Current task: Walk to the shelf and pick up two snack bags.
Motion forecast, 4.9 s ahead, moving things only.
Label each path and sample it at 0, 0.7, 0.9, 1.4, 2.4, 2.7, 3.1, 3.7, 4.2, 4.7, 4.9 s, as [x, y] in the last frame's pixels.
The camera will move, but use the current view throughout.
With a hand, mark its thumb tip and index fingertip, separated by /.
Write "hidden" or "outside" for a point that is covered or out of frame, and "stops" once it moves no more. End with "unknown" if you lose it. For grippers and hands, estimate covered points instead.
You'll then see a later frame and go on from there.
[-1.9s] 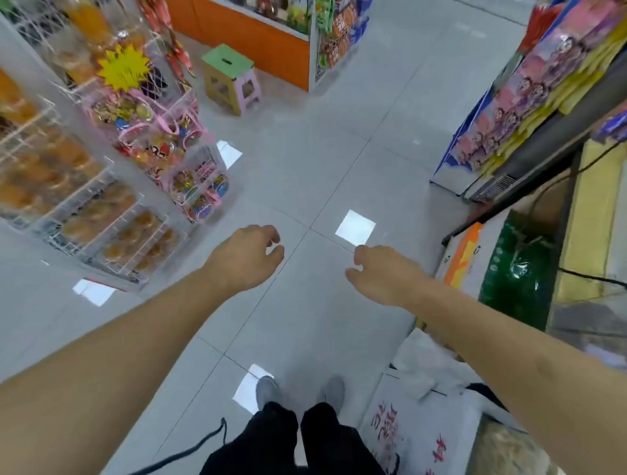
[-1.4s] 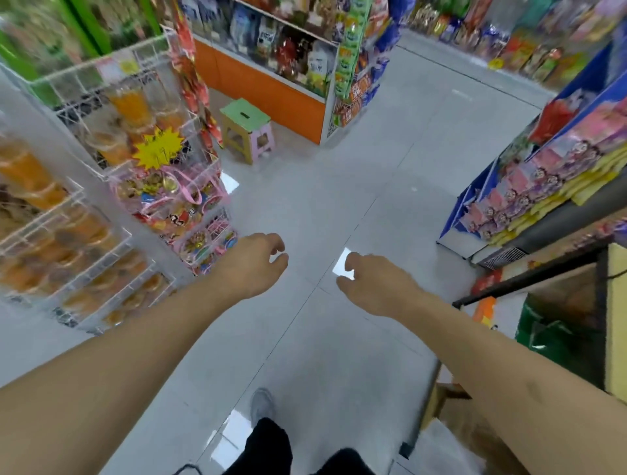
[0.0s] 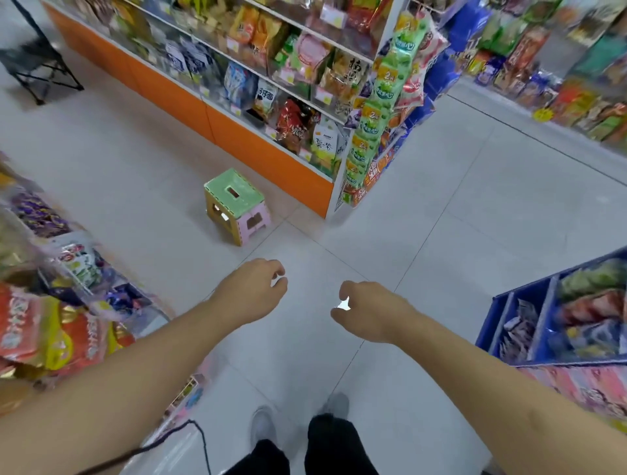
white green-pea snack bag: [80, 264] [80, 264] [80, 264] [80, 264] [80, 264] [80, 264] [80, 264] [80, 264] [69, 260] [79, 225] [95, 221]
white green-pea snack bag: hidden hidden hidden hidden hidden hidden [18, 266] [18, 266] [18, 266] [28, 266] [32, 266]
left hand: [283, 277]/[282, 273] [222, 168]/[222, 173] [185, 151]/[186, 160] [85, 143]/[89, 153] [76, 228]/[88, 239] [106, 260]/[106, 267] [116, 264]/[111, 274] [122, 237]/[114, 244] [106, 254]/[96, 261] [103, 240]/[77, 252] [109, 228]/[83, 237]
right hand: [335, 306]/[343, 295] [263, 153]/[271, 154] [219, 134]/[227, 136] [116, 108]/[123, 111] [73, 219]/[72, 224] [98, 250]/[97, 253] [111, 257]/[99, 266] [90, 228]/[79, 230] [68, 250]/[63, 254] [74, 218]/[80, 217] [78, 210]/[88, 205]

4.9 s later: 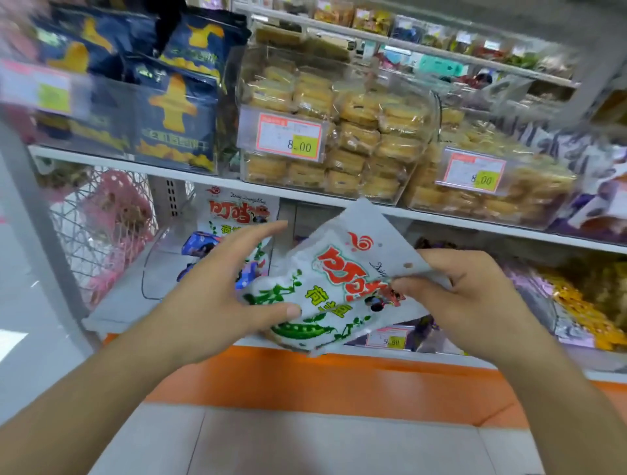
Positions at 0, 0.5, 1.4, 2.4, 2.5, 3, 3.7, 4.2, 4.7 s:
white green-pea snack bag: [335, 286] [251, 310] [234, 319] [237, 272] [237, 264] [196, 241] [209, 261] [193, 270] [196, 444]
white green-pea snack bag: [359, 241] [356, 252] [353, 301] [270, 319] [268, 319] [238, 304] [235, 360] [209, 407] hidden
white green-pea snack bag: hidden [367, 293] hidden [357, 266] [352, 260] [360, 278] [299, 330] [274, 352] [286, 383]
left hand: [299, 307]/[293, 230] [249, 304]/[241, 304] [225, 301]/[227, 305] [261, 316]/[262, 294] [260, 316]/[261, 300] [228, 307]/[227, 290] [232, 335]/[239, 318] [236, 317]/[242, 304] [244, 363]/[255, 344]
right hand: [393, 280]/[378, 281] [365, 265]/[376, 277] [392, 318]/[376, 307] [351, 286]/[365, 281] [352, 287]/[365, 274] [394, 304]/[392, 292] [306, 334]/[302, 344] [295, 341]/[294, 347] [326, 318]/[321, 300]

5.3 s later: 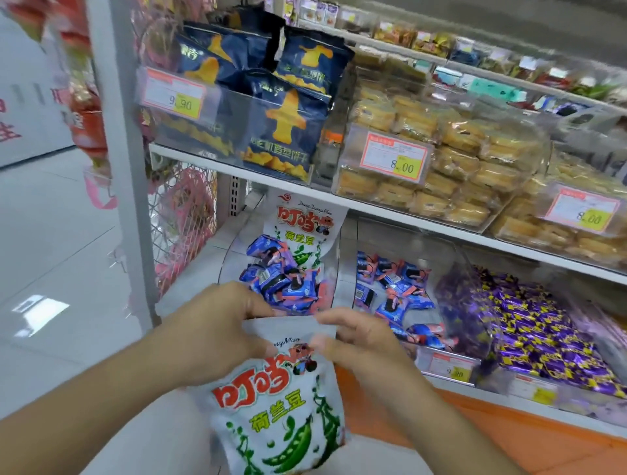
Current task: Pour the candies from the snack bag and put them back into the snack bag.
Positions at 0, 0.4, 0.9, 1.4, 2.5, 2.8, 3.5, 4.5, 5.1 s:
white green-pea snack bag: [277, 402] [199, 366] [208, 364] [245, 369] [218, 365] [211, 371] [214, 370] [250, 378] [243, 381]
handful of blue-pink candy packets: hidden [264, 275] [262, 278] [349, 252] hidden hidden hidden hidden hidden
handful of blue-pink candy packets: hidden hidden hidden [252, 261] [250, 266] [246, 272] [245, 277] [361, 263] hidden
left hand: [285, 353]/[299, 340] [220, 322]/[211, 321] [226, 318]/[232, 305] [261, 323]/[269, 308] [236, 323]/[240, 313] [230, 325]/[239, 309] [233, 325]/[242, 308] [268, 334]/[271, 324] [264, 340]/[264, 336]
right hand: [312, 342]/[310, 323] [263, 293]/[265, 238] [271, 294]/[262, 267] [354, 292]/[353, 253] [245, 291]/[252, 238] [244, 299]/[252, 262] [249, 299]/[250, 272] [369, 268]/[371, 247] [328, 274]/[320, 245]

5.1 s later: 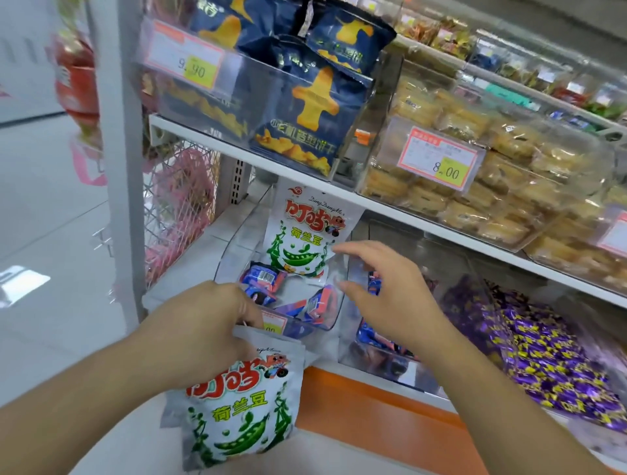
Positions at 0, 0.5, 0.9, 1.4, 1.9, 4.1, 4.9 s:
white green-pea snack bag: [240, 402] [196, 393] [199, 393] [209, 394] [230, 407] hidden [227, 405]
handful of blue-pink candy packets: [262, 282] [252, 280] [253, 280] [275, 246] [408, 302] hidden hidden
pair of blue-pink candy packets: [292, 309] [292, 309] [292, 309] [292, 309] [292, 309] [358, 264] hidden
left hand: [266, 354]/[267, 349] [227, 332]/[250, 320] [230, 339]/[252, 320] [235, 340]/[251, 319] [251, 358]/[269, 340] unknown
right hand: [342, 283]/[335, 248] [241, 303]/[238, 273] [247, 304]/[243, 273] [262, 270]/[271, 226] [390, 312]/[414, 259] [386, 277]/[383, 279] [306, 298]/[302, 280]

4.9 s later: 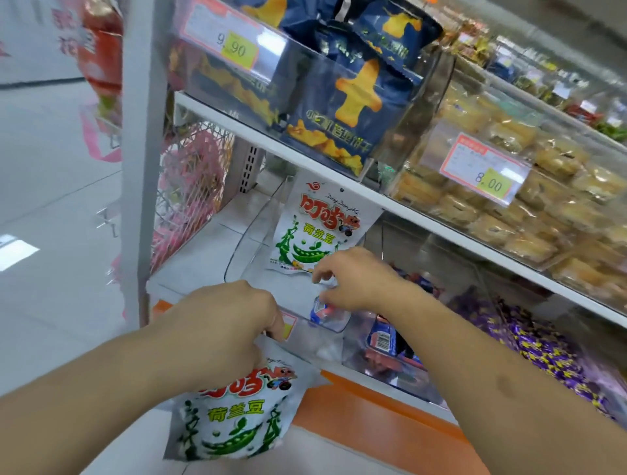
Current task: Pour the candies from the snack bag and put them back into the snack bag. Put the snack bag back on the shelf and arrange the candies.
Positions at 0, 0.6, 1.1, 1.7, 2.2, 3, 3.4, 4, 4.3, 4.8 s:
white green-pea snack bag: [235, 404] [231, 405] [273, 411] [342, 409] [355, 299] [329, 261] [312, 281] [315, 265] stops
blue-pink candy packet: [326, 309] [326, 312] [430, 316] hidden hidden hidden hidden hidden hidden hidden
left hand: [268, 353]/[288, 340] [255, 344]/[280, 327] [297, 354]/[315, 342] [355, 328]/[358, 326] [323, 362]/[323, 258] [303, 273]/[308, 225] [287, 259]/[293, 220] [296, 234]/[300, 206] [293, 229]/[299, 209] [287, 240]/[289, 192]
right hand: [318, 298]/[314, 278] [333, 298]/[322, 296] [446, 316]/[443, 303] [365, 364]/[369, 375] [392, 287]/[391, 297] [362, 257]/[368, 253] [362, 266]/[369, 249] [361, 241]/[357, 252] [360, 235]/[355, 246] [360, 248]/[373, 239]

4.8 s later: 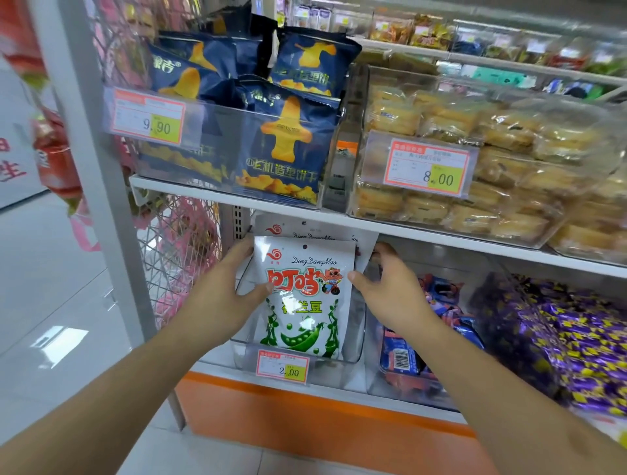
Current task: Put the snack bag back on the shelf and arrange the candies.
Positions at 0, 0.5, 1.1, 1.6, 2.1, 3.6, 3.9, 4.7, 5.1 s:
blue-pink candy packet: hidden hidden hidden hidden hidden [428, 307] [428, 307] [403, 301] [403, 280]
left hand: [272, 281]/[263, 234] [280, 274]/[276, 239] [283, 277]/[278, 236] [279, 280]/[275, 235] [274, 284]/[267, 236] [400, 344]/[397, 286] [388, 345]/[394, 295] [380, 314]/[386, 287] [395, 287]/[382, 271]
right hand: [350, 269]/[362, 255] [366, 249]/[359, 256] [365, 260]/[354, 248] [359, 269]/[360, 269] [348, 266]/[358, 255] [437, 367]/[433, 320] [436, 370]/[431, 321] [406, 311]/[403, 283] [397, 298]/[404, 272]

